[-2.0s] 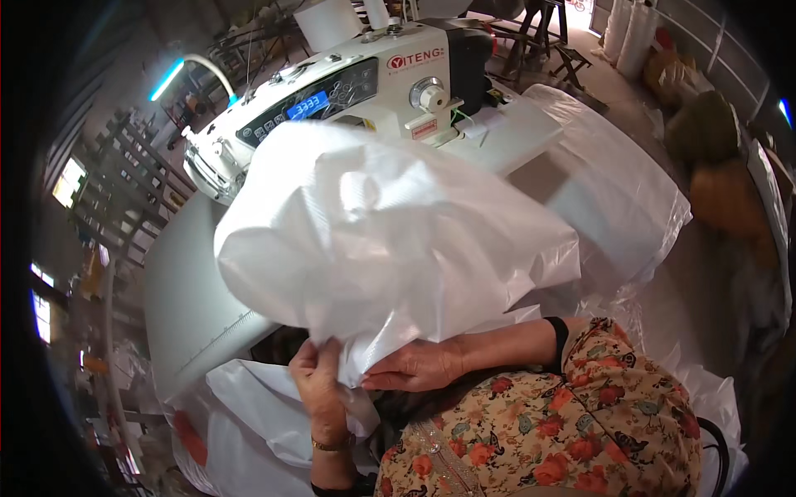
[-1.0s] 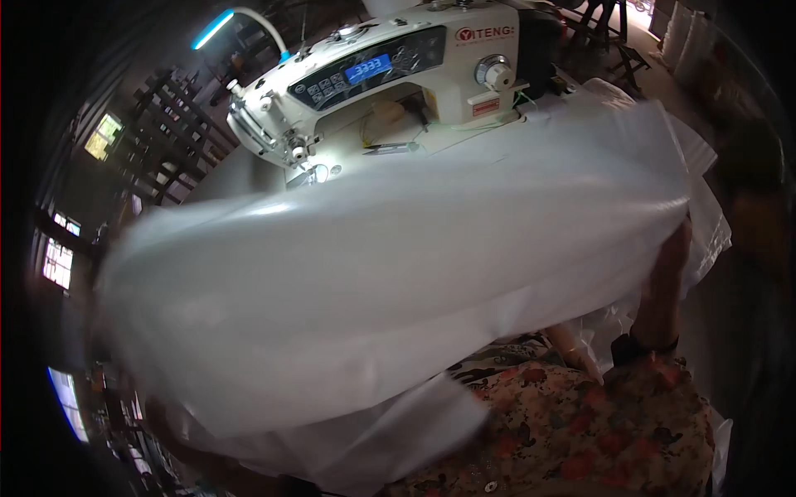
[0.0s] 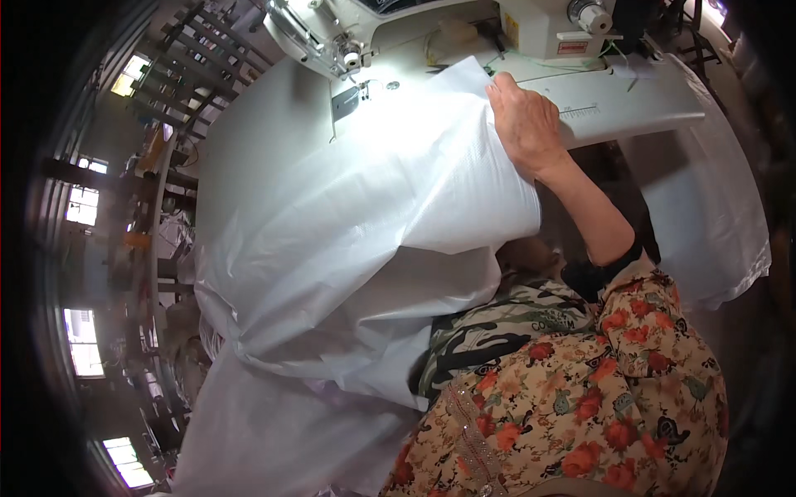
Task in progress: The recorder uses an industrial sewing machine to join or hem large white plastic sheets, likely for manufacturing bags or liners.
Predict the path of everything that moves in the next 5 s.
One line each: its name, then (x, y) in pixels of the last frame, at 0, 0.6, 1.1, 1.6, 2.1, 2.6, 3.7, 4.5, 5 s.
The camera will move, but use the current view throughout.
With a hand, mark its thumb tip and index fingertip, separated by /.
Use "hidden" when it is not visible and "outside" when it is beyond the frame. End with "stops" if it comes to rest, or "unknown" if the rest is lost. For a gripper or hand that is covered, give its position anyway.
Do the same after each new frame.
large white woven plastic sheet: (354, 267) (365, 275) (314, 298) (316, 325) (400, 317) (360, 336) (313, 275) (312, 272) (316, 308)
left hand: (159, 453)/(160, 452) (399, 187)/(391, 169) (412, 176)/(407, 169) (415, 186)/(409, 188) (417, 199)/(407, 198) (303, 247)/(302, 238) (203, 177)/(215, 193) (184, 170)/(193, 200) (246, 194)/(222, 199)
right hand: (491, 91)/(503, 99) (414, 126)/(427, 138) (433, 181)/(421, 179) (437, 193)/(435, 181) (430, 193)/(445, 189) (436, 157)/(441, 168) (378, 208)/(372, 186) (378, 240)/(398, 254) (390, 193)/(379, 161)

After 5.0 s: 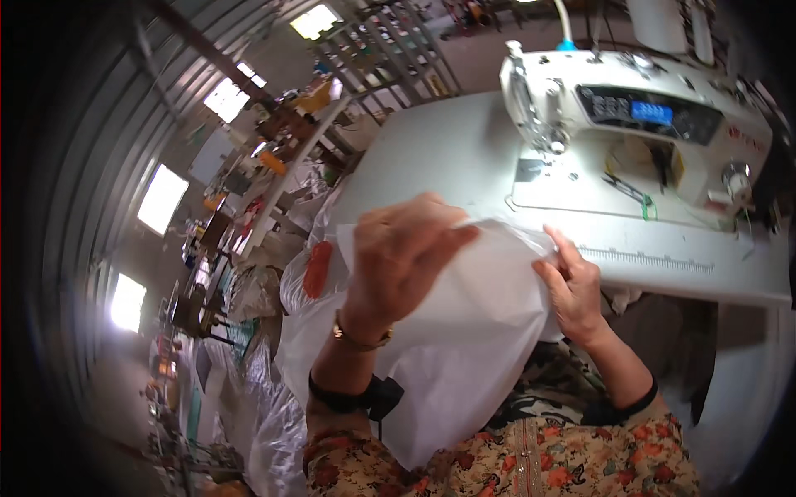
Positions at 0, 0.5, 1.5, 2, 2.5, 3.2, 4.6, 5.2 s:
large white woven plastic sheet: (454, 323) (484, 354) (494, 362) (493, 355) (501, 322) (496, 305) (497, 305) (497, 298)
left hand: (475, 228)/(458, 222) (524, 236)/(515, 255) (546, 253)/(525, 271) (549, 228)/(533, 244) (554, 193)/(533, 206) (547, 165)/(544, 187) (547, 224)/(545, 193) (545, 215)/(543, 190)
right hand: (540, 266)/(544, 238) (572, 396)/(570, 397) (551, 277)/(555, 257) (560, 290)/(568, 254) (551, 220)/(555, 246) (560, 219)/(557, 189) (552, 199)/(550, 188) (556, 201)/(551, 187)

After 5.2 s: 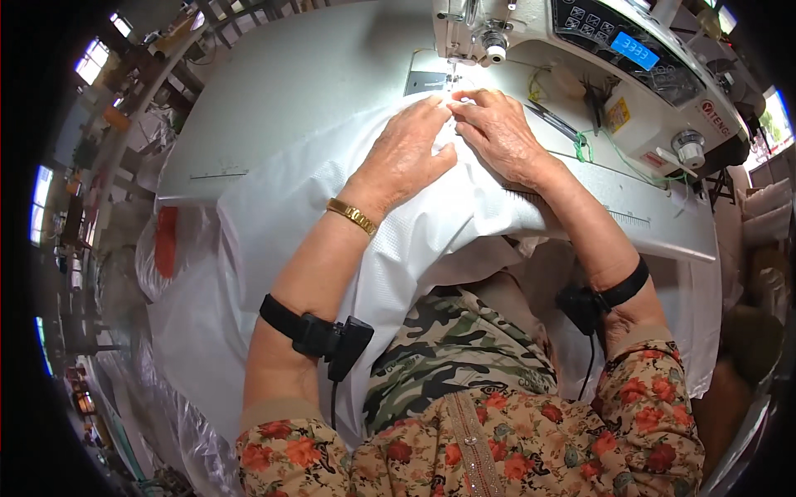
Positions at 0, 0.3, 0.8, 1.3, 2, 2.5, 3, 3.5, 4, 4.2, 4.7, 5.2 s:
large white woven plastic sheet: (386, 255) (393, 255) (385, 252) (381, 250) (386, 243) (383, 243) (380, 230) (389, 222) (388, 224) (323, 197) (299, 245) (308, 260)
left hand: (449, 143)/(448, 111) (453, 146)/(448, 120) (451, 143)/(449, 120) (457, 148)/(447, 127) (457, 135)/(446, 117) (459, 141)/(450, 124) (459, 124)/(447, 105) (455, 123)/(448, 103) (450, 130)/(443, 121) (450, 132)/(445, 120) (445, 182)/(429, 154) (435, 338)/(419, 294)
right hand: (462, 127)/(453, 109) (460, 127)/(452, 109) (459, 122)/(456, 103) (459, 115)/(456, 109) (460, 108)/(460, 108) (459, 120)/(457, 116) (465, 111)/(463, 109) (473, 67)/(469, 67) (475, 68)/(473, 76) (478, 72)/(470, 77) (484, 71)/(478, 79) (483, 75)/(480, 67)

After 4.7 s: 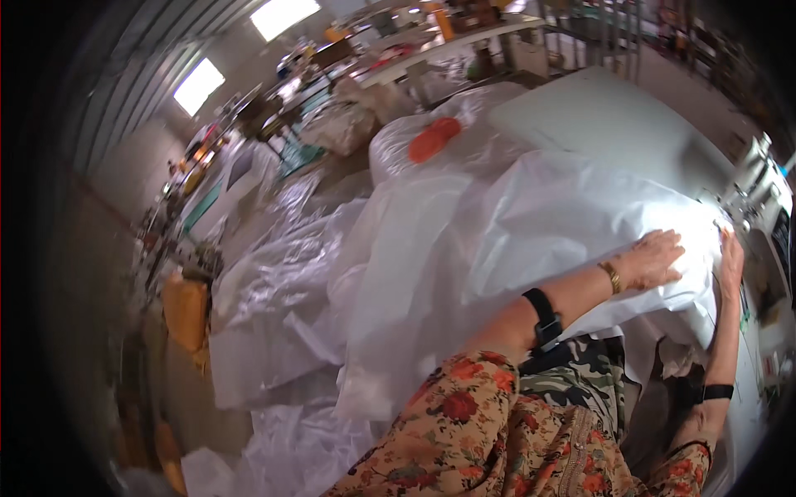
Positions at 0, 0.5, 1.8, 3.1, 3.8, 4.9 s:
large white woven plastic sheet: (553, 236) (550, 251) (554, 256) (557, 249) (559, 253) (537, 253)
left hand: (674, 279)/(675, 256) (581, 370)/(606, 332) (569, 349)/(591, 327) (562, 349)/(588, 328) (566, 347)/(591, 325) (577, 349)/(600, 323)

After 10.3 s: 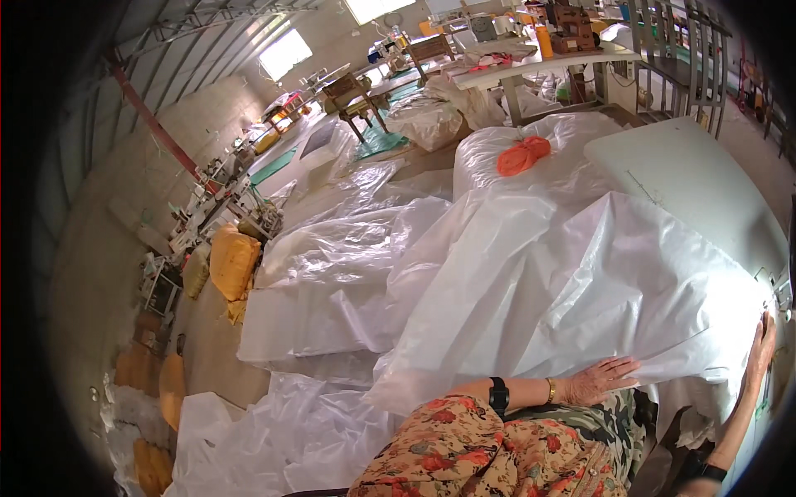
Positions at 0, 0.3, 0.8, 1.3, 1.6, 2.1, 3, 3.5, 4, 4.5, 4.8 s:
large white woven plastic sheet: (592, 290) (592, 289) (591, 289) (591, 288) (591, 288) (591, 289) (611, 295) (611, 290) (620, 276) (642, 298) (654, 305)
left hand: (605, 397)/(635, 380) (605, 396)/(635, 379) (604, 398)/(635, 380) (605, 397)/(635, 380) (604, 397)/(634, 380) (604, 396)/(635, 380) (591, 390)/(616, 367) (493, 377)/(502, 364) (394, 186)/(398, 175) (579, 295)/(588, 289) (629, 369)/(653, 360)
right hand: (763, 325)/(768, 313) (763, 324)/(769, 313) (763, 325)/(769, 313) (763, 325)/(769, 313) (763, 324)/(769, 314) (763, 325)/(769, 314) (754, 335)/(761, 323) (647, 400)/(647, 398) (580, 320)/(567, 299) (623, 373)/(610, 362) (618, 361)/(612, 344)

